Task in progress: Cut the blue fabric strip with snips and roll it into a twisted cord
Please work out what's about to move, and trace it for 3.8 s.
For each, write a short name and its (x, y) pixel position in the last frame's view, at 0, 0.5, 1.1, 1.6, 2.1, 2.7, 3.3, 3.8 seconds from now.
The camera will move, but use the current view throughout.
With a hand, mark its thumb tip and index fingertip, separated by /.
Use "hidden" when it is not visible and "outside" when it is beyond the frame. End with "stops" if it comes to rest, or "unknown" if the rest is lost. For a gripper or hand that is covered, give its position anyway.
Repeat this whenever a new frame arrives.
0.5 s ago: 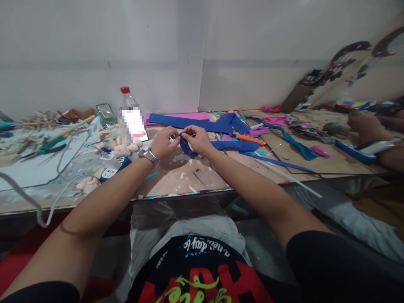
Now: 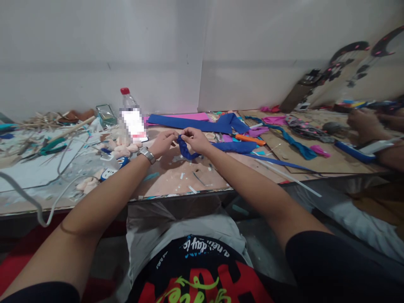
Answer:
blue fabric strip: (186, 151) (185, 151) (186, 150) (186, 150) (187, 150) (188, 151) (181, 141) (183, 140)
left hand: (176, 137)/(177, 141) (180, 137)/(177, 138) (181, 136)/(179, 140) (182, 135)/(178, 138) (181, 135)/(179, 134) (183, 134)/(178, 135) (171, 126)/(171, 124) (176, 128)/(174, 127)

